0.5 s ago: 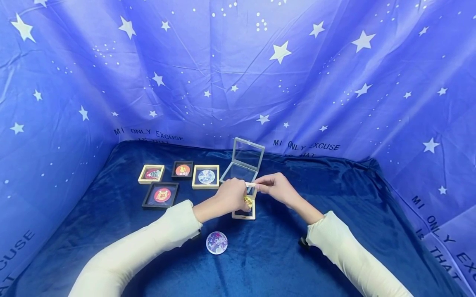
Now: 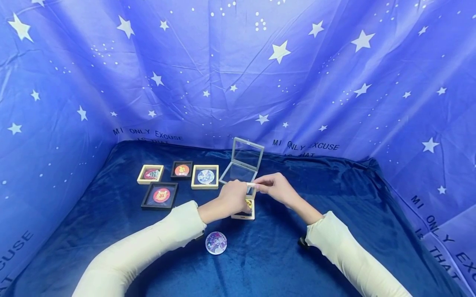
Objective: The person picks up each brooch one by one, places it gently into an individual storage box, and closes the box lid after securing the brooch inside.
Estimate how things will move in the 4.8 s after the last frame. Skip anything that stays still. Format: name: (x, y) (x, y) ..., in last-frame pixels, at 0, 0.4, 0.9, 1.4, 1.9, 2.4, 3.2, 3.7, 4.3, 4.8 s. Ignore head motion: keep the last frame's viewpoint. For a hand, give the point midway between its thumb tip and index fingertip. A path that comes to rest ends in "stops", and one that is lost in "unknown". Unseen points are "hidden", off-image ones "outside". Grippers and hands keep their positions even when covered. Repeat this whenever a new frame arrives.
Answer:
left hand: (255, 204) (255, 206) (254, 207) (254, 206) (254, 206) (254, 206) (250, 198) (246, 179) (242, 187) (244, 188)

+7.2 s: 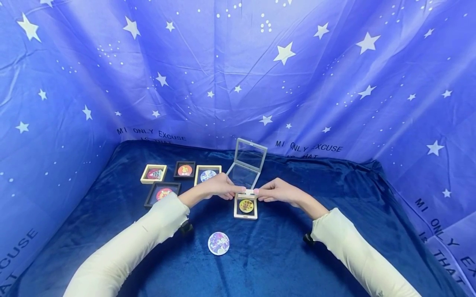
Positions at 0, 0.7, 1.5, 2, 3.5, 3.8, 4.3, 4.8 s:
left hand: (247, 193) (247, 201) (245, 205) (245, 207) (245, 210) stops
right hand: (261, 194) (260, 203) (259, 206) (259, 208) stops

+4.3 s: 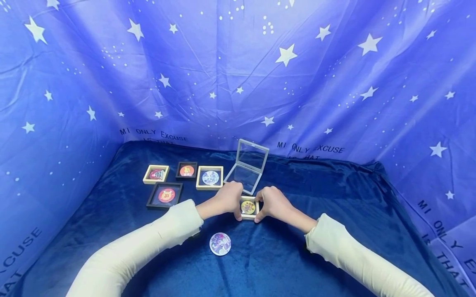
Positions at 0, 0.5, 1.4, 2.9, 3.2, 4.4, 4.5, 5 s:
gold round brooch: (248, 207) (248, 207) (248, 207) (247, 207) (244, 207) (203, 200) (201, 199) (198, 199)
small white storage box: (248, 208) (248, 208) (247, 208) (246, 208) (242, 208) (201, 201) (200, 200) (196, 200)
left hand: (246, 212) (245, 213) (243, 204) (242, 210) (238, 209) (197, 201) (195, 201) (192, 200)
right hand: (260, 213) (260, 212) (260, 211) (275, 148) stops

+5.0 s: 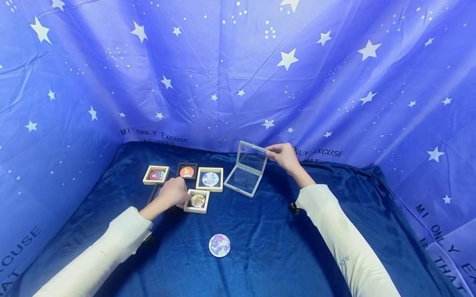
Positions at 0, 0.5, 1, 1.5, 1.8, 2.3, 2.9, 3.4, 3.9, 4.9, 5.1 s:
large clear gray storage box: (248, 169) (252, 171) (255, 178) (256, 184) (254, 187) stops
left hand: (192, 201) (191, 201) (190, 201) (190, 201) (190, 201) (189, 202) (196, 191) (227, 207) (231, 236) (225, 247) (227, 248)
right hand: (272, 151) (276, 151) (280, 157) (281, 163) (279, 166) stops

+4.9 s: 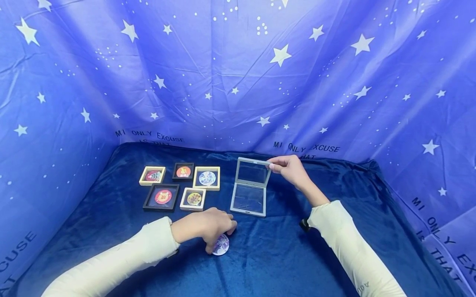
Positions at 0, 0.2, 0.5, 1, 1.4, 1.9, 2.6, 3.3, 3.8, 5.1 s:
purple and white round brooch: (219, 244) (220, 243) (222, 242) (222, 242) (223, 237) (225, 225) (229, 207) (239, 193) (243, 190) (247, 192)
left hand: (223, 245) (225, 246) (225, 246) (226, 246) (227, 242) (231, 229) (235, 210) (245, 196) (249, 192) (252, 195)

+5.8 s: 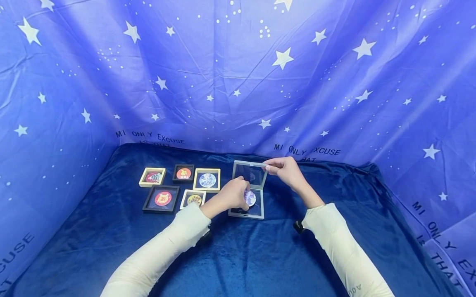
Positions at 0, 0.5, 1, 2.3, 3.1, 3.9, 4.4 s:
left hand: (254, 202) (255, 203) (255, 204) (255, 203) (259, 182) (244, 157) (241, 164)

